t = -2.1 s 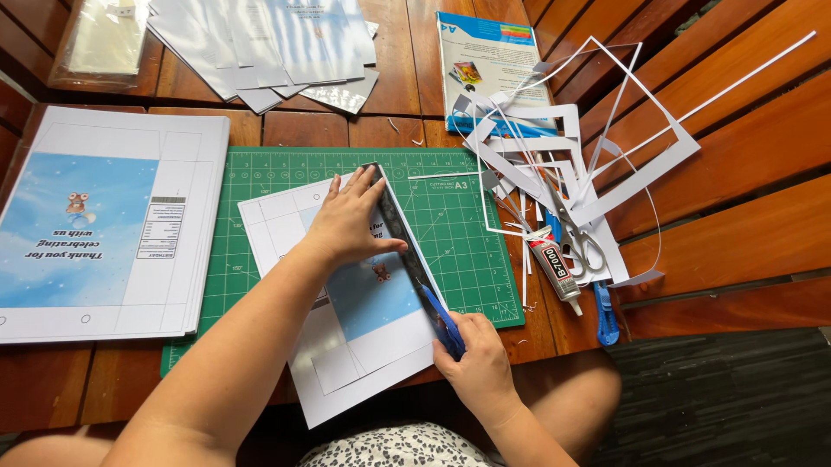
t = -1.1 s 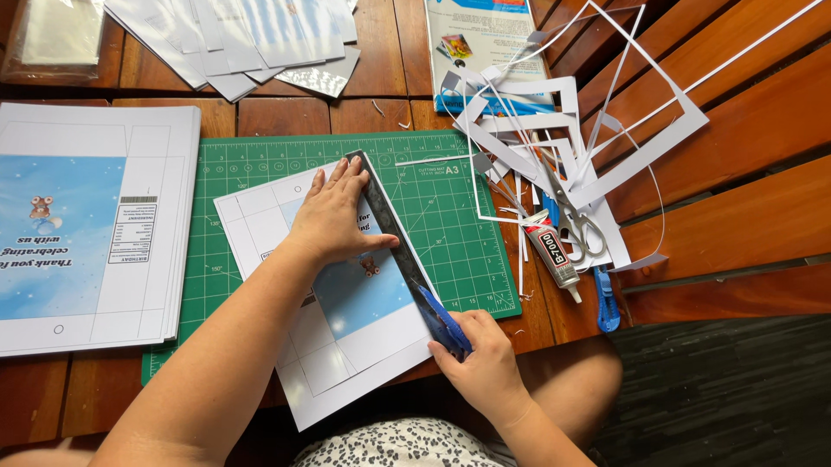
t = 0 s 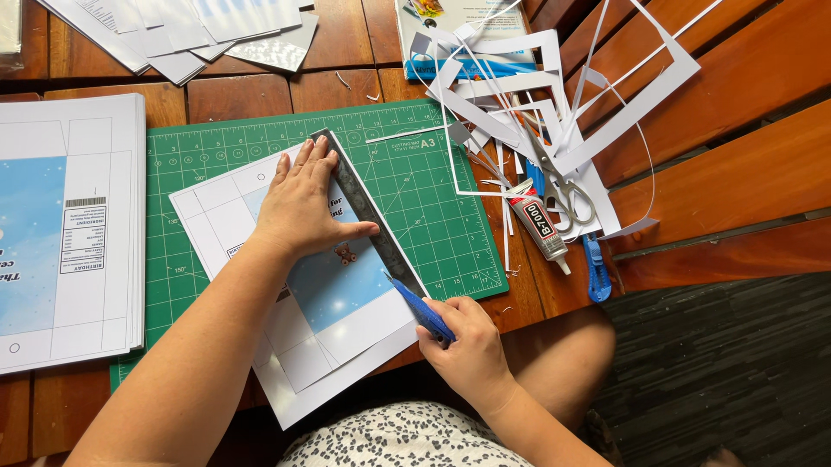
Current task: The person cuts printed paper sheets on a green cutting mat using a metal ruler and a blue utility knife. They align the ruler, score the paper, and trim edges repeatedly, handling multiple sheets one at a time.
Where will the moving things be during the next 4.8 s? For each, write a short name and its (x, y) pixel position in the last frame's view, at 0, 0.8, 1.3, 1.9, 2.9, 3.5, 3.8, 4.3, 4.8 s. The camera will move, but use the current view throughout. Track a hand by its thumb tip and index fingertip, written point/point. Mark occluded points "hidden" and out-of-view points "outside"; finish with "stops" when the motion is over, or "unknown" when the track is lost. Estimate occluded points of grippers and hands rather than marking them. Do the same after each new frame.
blue utility knife: (422, 311) (422, 310) (419, 310) (420, 310) (424, 309) (422, 310) (424, 311) (444, 300) (373, 154)
left hand: (377, 232)/(334, 153) (376, 232)/(335, 153) (376, 231)/(335, 151) (376, 231)/(333, 151) (377, 231)/(335, 158) (378, 235)/(337, 159) (382, 240)/(333, 156) (392, 263)/(334, 154) (395, 263)/(336, 160)
right hand: (424, 328)/(423, 303) (424, 329)/(423, 301) (424, 328)/(420, 303) (423, 330)/(420, 304) (423, 327)/(426, 310) (424, 329)/(424, 311) (424, 327)/(424, 312) (424, 326)/(433, 305) (377, 183)/(373, 133)

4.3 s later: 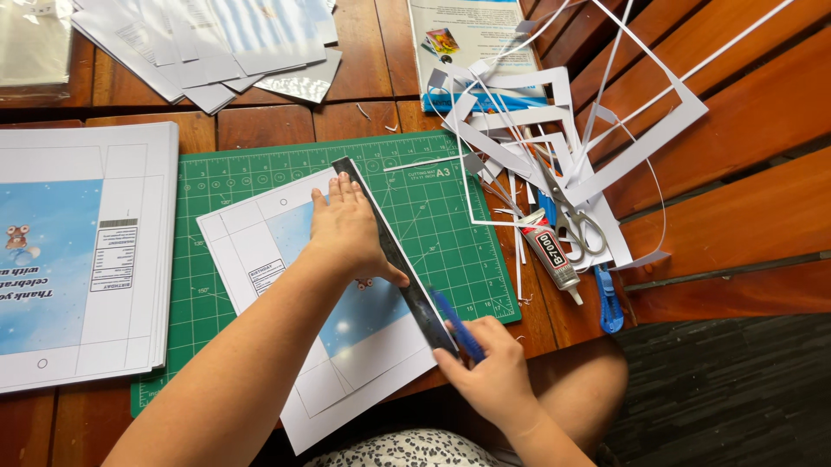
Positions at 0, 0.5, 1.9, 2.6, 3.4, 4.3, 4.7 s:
blue utility knife: (458, 328) (394, 184) (363, 182) (363, 183) (364, 185) (370, 197) (376, 204)
left hand: (408, 289)/(354, 182) (411, 289)/(357, 188) (402, 283)/(354, 188) (387, 253)/(357, 187) (413, 288)/(359, 189) stops
right hand: (438, 353)/(447, 332) (397, 212)/(394, 164) (376, 188)/(368, 169) (376, 189)/(367, 169) (379, 188)/(367, 170) (387, 204)/(373, 182) (393, 212)/(379, 191)

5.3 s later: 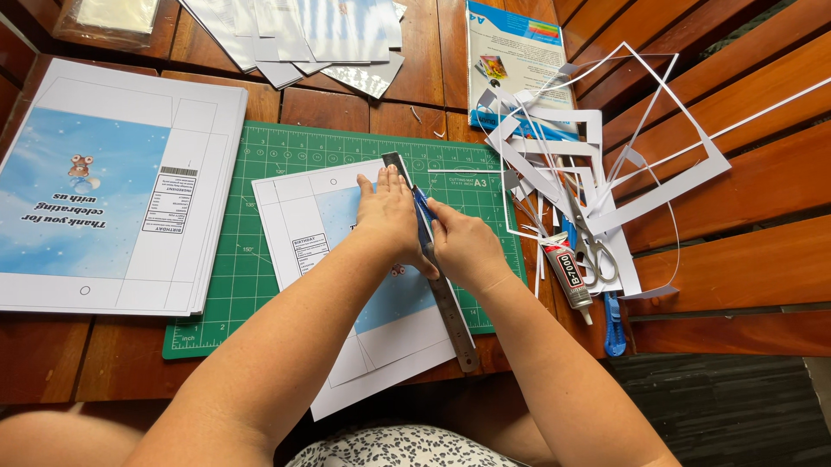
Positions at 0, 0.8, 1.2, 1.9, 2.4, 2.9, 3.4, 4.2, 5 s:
blue utility knife: (423, 215) (429, 231) (433, 242) (440, 258) (446, 275) (454, 292) (455, 291) (462, 310) (467, 326)
left hand: (441, 280)/(403, 183) (442, 280)/(403, 183) (444, 281)/(404, 184) (445, 282)/(404, 183) (444, 281)/(404, 183) (445, 282)/(404, 186) (446, 287)/(412, 205) (445, 298)/(412, 198) (446, 298)/(412, 198)
right hand: (439, 225)/(428, 204) (446, 244)/(436, 222) (450, 258)/(440, 236) (458, 278)/(448, 254) (466, 295)/(454, 271) (471, 311)/(459, 286) (471, 312)/(459, 285) (477, 337)/(468, 302) (482, 357)/(474, 318)

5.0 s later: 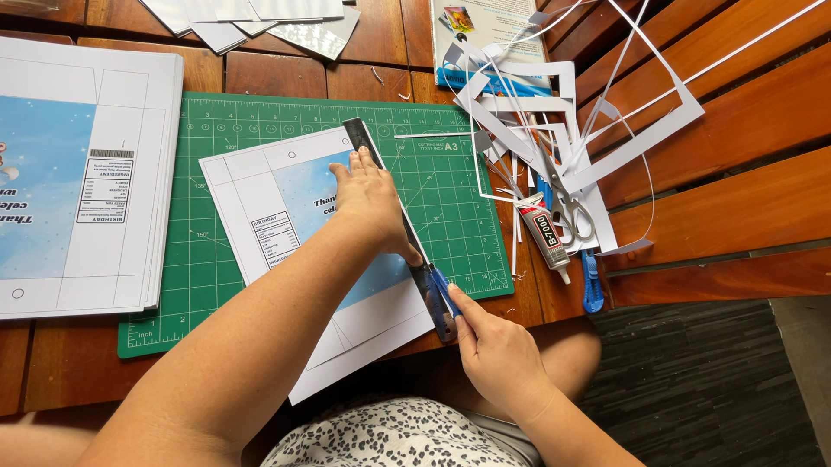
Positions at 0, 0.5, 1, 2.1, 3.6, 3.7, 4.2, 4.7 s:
printed thank-you template sheets: (325, 262) (325, 262) (325, 262) (331, 254) (292, 288) (289, 288) (303, 278) (307, 279)
metal ruler: (403, 231) (402, 230) (405, 230) (432, 212) (410, 193) stops
blue utility knife: (444, 294) (446, 299) (488, 290) (491, 252) (439, 223) (427, 226) (431, 204) (433, 196)
left hand: (422, 268)/(379, 166) (420, 268)/(379, 168) (422, 267)/(378, 167) (284, 252)/(255, 250) (217, 284)/(214, 236) (217, 287)/(216, 238) (235, 263)/(233, 236) (248, 237)/(239, 225)
right hand: (462, 324)/(451, 286) (465, 329)/(454, 291) (491, 315)/(494, 274) (488, 279)/(491, 276) (423, 236)/(412, 229) (423, 229)/(404, 225) (407, 218)/(407, 221) (413, 208)/(414, 216)

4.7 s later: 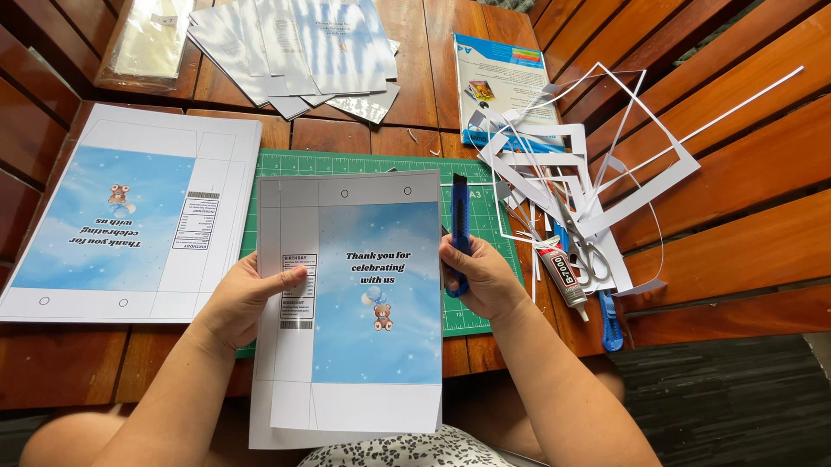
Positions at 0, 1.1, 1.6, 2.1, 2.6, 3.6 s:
printed thank-you template sheets: (348, 306) (342, 312) (340, 315) (339, 318) (291, 307) (290, 258)
metal ruler: (444, 231) (444, 231) (444, 231) (444, 231) (447, 247) (421, 229)
blue utility knife: (460, 236) (458, 242) (454, 236) (451, 236) (501, 285) (464, 291)
left hand: (305, 266)/(297, 256) (298, 276)/(293, 258) (297, 280)/(292, 261) (297, 283)/(291, 264) (282, 242)/(285, 228) (362, 224)/(356, 197)
right hand: (442, 246)/(443, 253) (437, 257)/(436, 257) (435, 244)/(434, 246) (432, 246)/(435, 249) (492, 321)/(505, 290) (456, 321)/(454, 302)

